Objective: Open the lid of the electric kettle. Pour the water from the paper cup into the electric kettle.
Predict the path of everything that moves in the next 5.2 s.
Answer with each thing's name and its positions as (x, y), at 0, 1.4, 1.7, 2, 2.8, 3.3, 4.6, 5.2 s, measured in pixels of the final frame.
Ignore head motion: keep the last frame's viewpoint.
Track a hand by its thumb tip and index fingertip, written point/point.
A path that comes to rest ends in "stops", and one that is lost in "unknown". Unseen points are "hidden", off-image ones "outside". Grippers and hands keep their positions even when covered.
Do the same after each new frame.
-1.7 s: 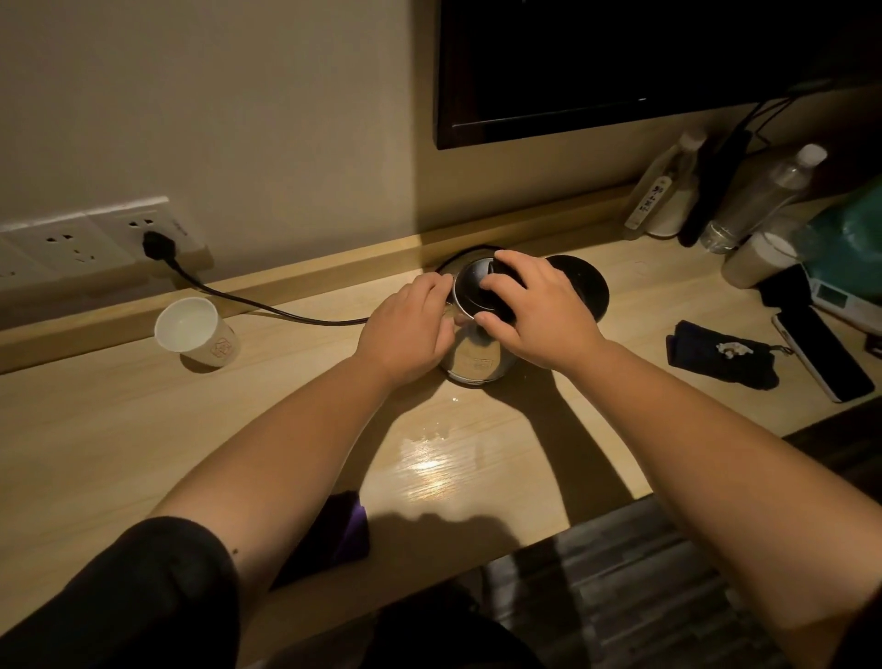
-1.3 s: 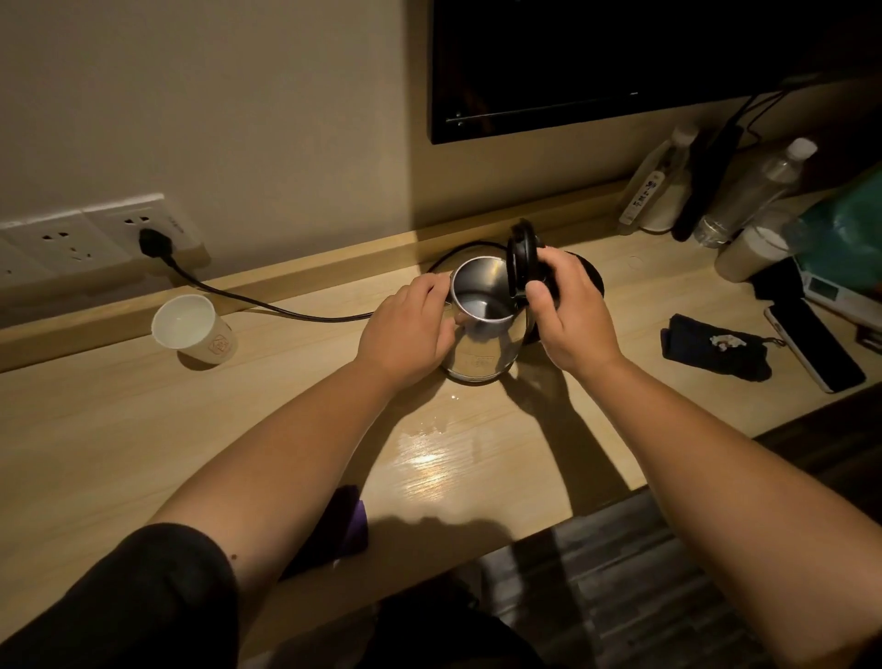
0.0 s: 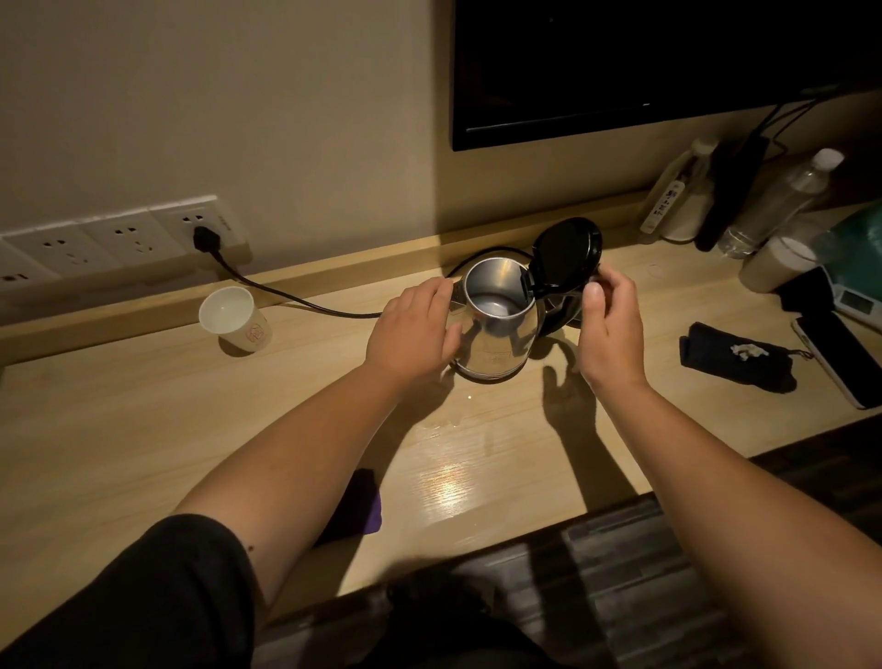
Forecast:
white paper cup: (234, 319) (234, 319) (233, 316) (240, 316) (300, 329) (408, 347) (430, 270) (445, 262)
left hand: (455, 320)/(445, 283) (239, 363)/(202, 333) (256, 336)/(203, 310) (269, 330)/(219, 307) (323, 350)/(278, 309) (430, 378)/(393, 320) (451, 303)/(413, 241) (457, 297)/(439, 230)
right hand: (593, 285)/(596, 269) (273, 353)/(284, 329) (278, 357)/(287, 327) (292, 369)/(302, 343) (357, 397)/(371, 364) (496, 431)/(511, 402) (535, 418)/(546, 393) (535, 418)/(546, 394)

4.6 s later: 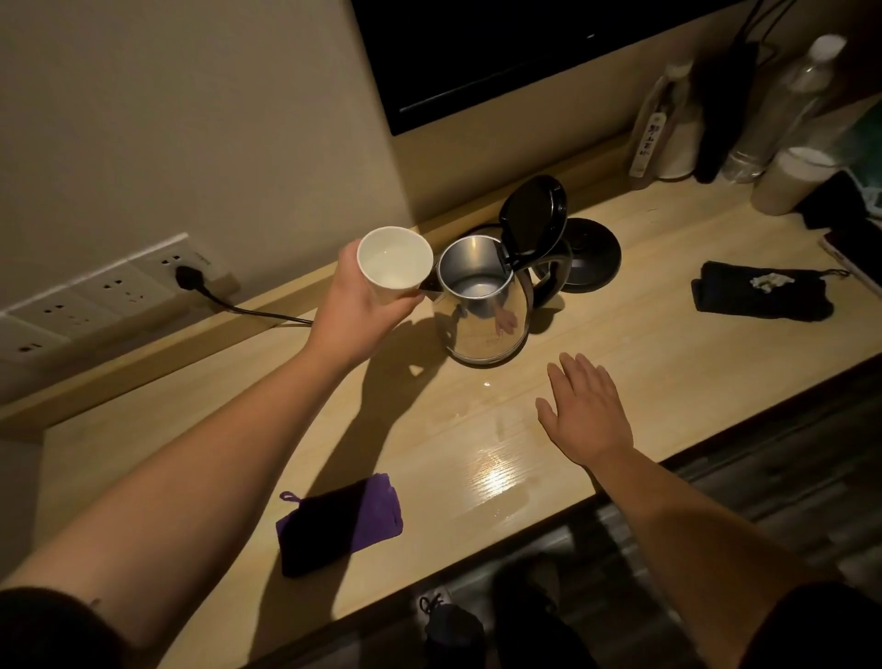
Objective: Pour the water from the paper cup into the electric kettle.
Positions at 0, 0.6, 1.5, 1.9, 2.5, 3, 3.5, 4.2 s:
white paper cup: (393, 263) (409, 252) (420, 249) (423, 249) (427, 249) stops
left hand: (421, 293)/(372, 238) (429, 285)/(397, 221) (434, 289)/(413, 216) (436, 290)/(418, 216) (437, 292)/(423, 217) (437, 292)/(424, 217) (437, 293)/(428, 216) (437, 290)/(431, 212)

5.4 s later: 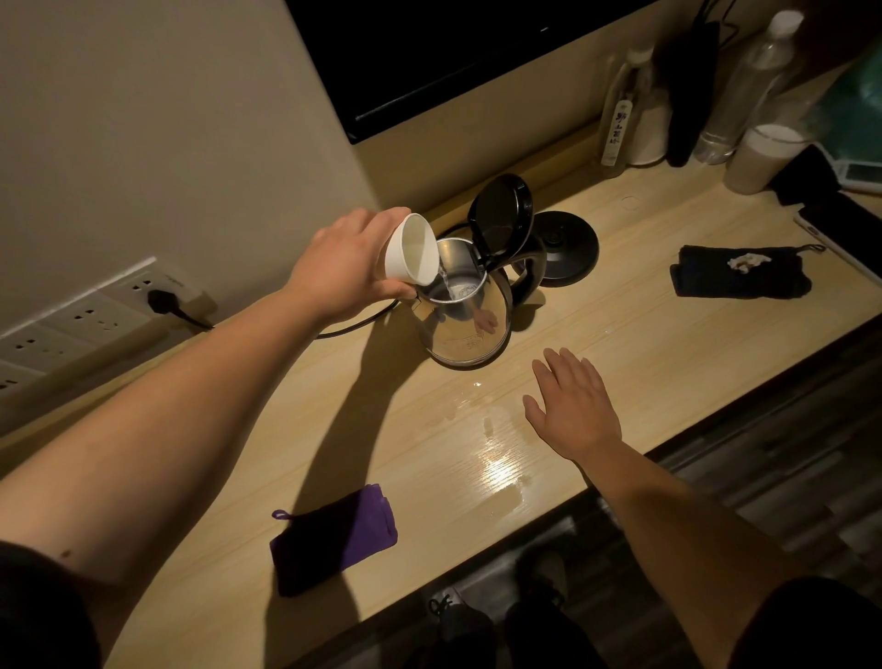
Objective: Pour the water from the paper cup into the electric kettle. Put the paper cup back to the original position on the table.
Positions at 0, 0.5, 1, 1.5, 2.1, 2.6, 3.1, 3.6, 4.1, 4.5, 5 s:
white paper cup: (407, 251) (407, 248) (409, 248) (409, 247) (411, 248) (421, 251) (411, 228) (352, 259) (244, 378) (187, 410) (218, 360)
left hand: (412, 293)/(405, 212) (411, 289)/(407, 208) (411, 288)/(412, 207) (411, 288)/(412, 205) (412, 288)/(421, 209) (405, 281)/(439, 211) (414, 270)/(408, 186) (382, 283)/(325, 229) (275, 394)/(209, 355) (202, 426)/(164, 386) (220, 379)/(199, 352)
right hand: (528, 393)/(540, 362) (528, 392)/(540, 364) (528, 392)/(540, 364) (528, 393)/(539, 365) (527, 392)/(540, 364) (528, 393)/(540, 366) (529, 393)/(539, 364) (524, 346)/(515, 338) (282, 356)/(270, 340) (202, 388)/(191, 371) (230, 359)/(232, 341)

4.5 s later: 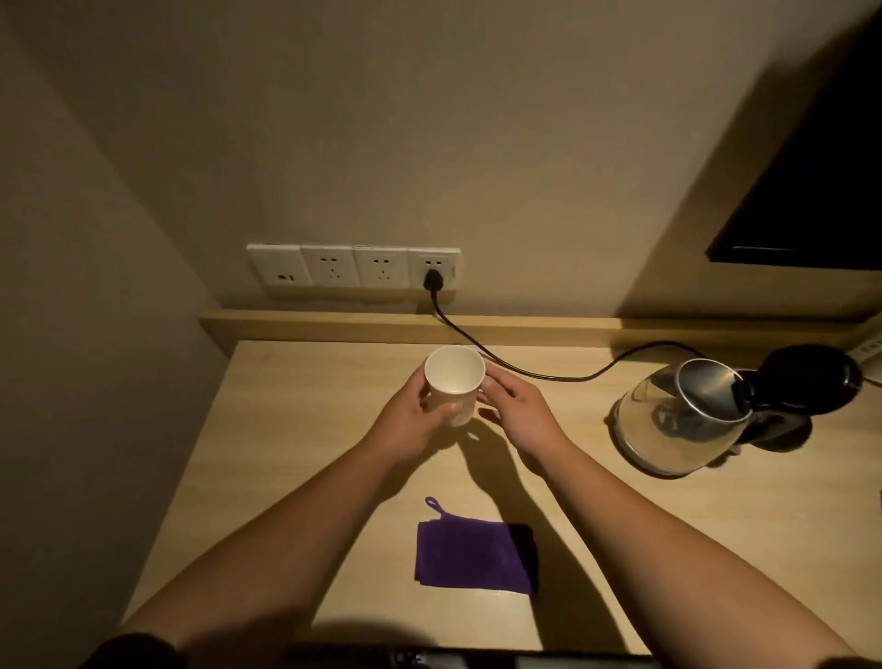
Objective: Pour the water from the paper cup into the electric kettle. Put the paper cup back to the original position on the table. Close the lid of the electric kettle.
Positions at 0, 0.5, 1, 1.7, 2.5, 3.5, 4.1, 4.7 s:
white paper cup: (455, 382) (448, 347) stops
left hand: (463, 402)/(440, 353) (443, 363)/(433, 331) (445, 362)/(436, 330) (426, 392)/(410, 358) (473, 451)/(450, 397) (677, 456)/(650, 407) (671, 413)/(660, 370) (676, 418)/(670, 366)
right hand: (481, 373)/(471, 354) (462, 353)/(465, 338) (462, 358)/(471, 342) (471, 387)/(477, 369) (541, 457)/(552, 415) (793, 469)/(799, 441) (859, 378)/(809, 372) (749, 370)/(748, 350)

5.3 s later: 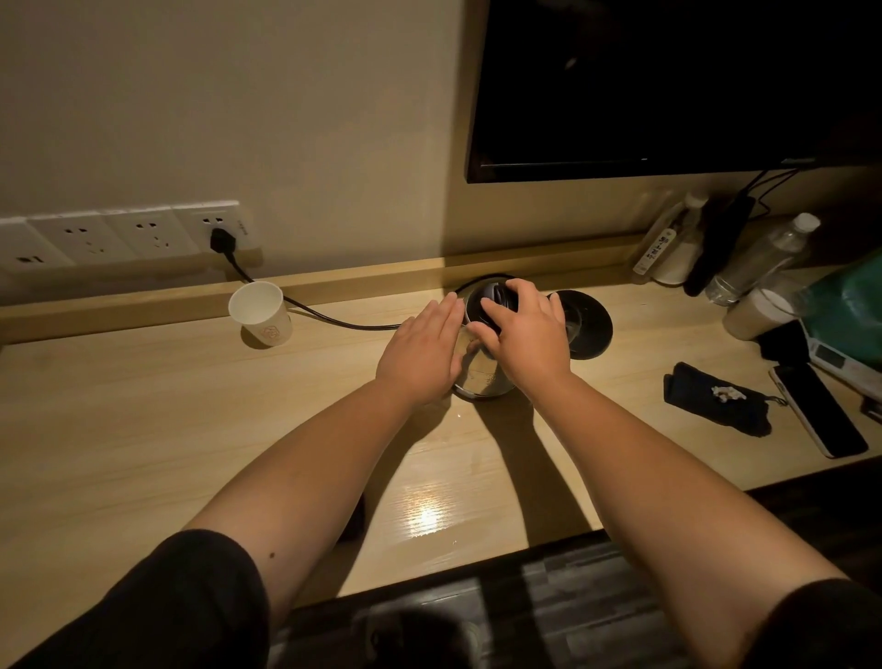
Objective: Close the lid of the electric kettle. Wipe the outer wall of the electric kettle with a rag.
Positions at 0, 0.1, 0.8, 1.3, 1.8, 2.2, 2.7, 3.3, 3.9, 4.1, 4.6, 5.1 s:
steel electric kettle with black lid: (487, 342) (487, 342) (484, 341) (483, 353) (483, 353) (483, 353) (483, 353) (483, 353) (486, 342) (488, 339) (472, 344) (458, 356)
purple rag: (354, 520) (354, 520) (354, 520) (354, 520) (354, 520) (330, 500) (334, 519) (341, 429) (411, 328) (414, 314) (395, 326) (400, 325)
left hand: (462, 347)/(458, 294) (462, 346)/(458, 294) (459, 350)/(458, 297) (386, 415)/(369, 360) (303, 547)/(280, 495) (313, 522)/(305, 473) (324, 557)/(314, 519) (304, 467)/(301, 450) (403, 345)/(388, 331) (412, 325)/(397, 318) (394, 332)/(378, 313) (392, 328)/(384, 308)
right hand: (475, 319)/(487, 299) (475, 319)/(487, 300) (477, 321)/(488, 303) (451, 349)/(455, 316) (344, 531)/(348, 500) (328, 532)/(337, 501) (335, 562)/(341, 533) (417, 439)/(430, 412) (542, 310)/(561, 324) (541, 288)/(551, 312) (476, 273)/(482, 286) (428, 293)/(436, 290)

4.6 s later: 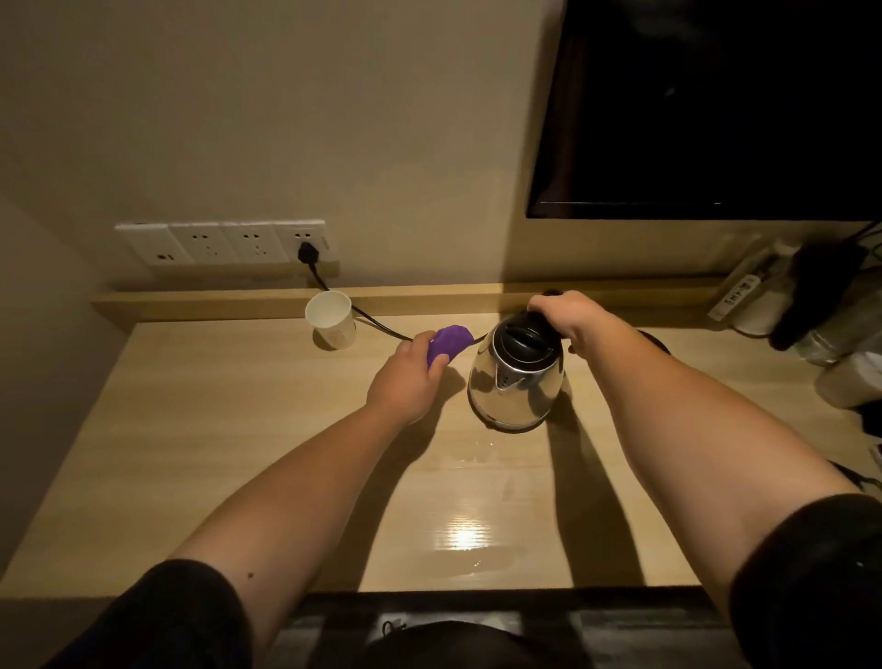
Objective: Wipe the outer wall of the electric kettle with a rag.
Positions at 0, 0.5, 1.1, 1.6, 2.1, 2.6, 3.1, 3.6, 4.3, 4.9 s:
steel electric kettle with black lid: (518, 371) (504, 382) (519, 375) (518, 378) (517, 377) (518, 374) (515, 372) (518, 365) (517, 354) (514, 358)
purple rag: (448, 345) (446, 341) (495, 338) (485, 343) (477, 348) (478, 356) (463, 358) (489, 358) (482, 350) (458, 383)
left hand: (443, 351)/(431, 331) (442, 346)/(438, 327) (492, 351)/(486, 317) (477, 345)/(477, 335) (471, 355)/(465, 333) (478, 376)/(467, 341) (465, 373)/(451, 341) (488, 390)/(480, 348) (483, 372)/(472, 334) (462, 411)/(449, 373)
right hand: (529, 303)/(534, 316) (479, 318)/(489, 315) (505, 311)/(500, 309) (512, 317)/(510, 316) (516, 312)/(513, 318) (519, 312)/(515, 315) (533, 306)/(529, 309) (528, 299)/(530, 304) (539, 292)/(547, 303) (546, 294)/(553, 307)

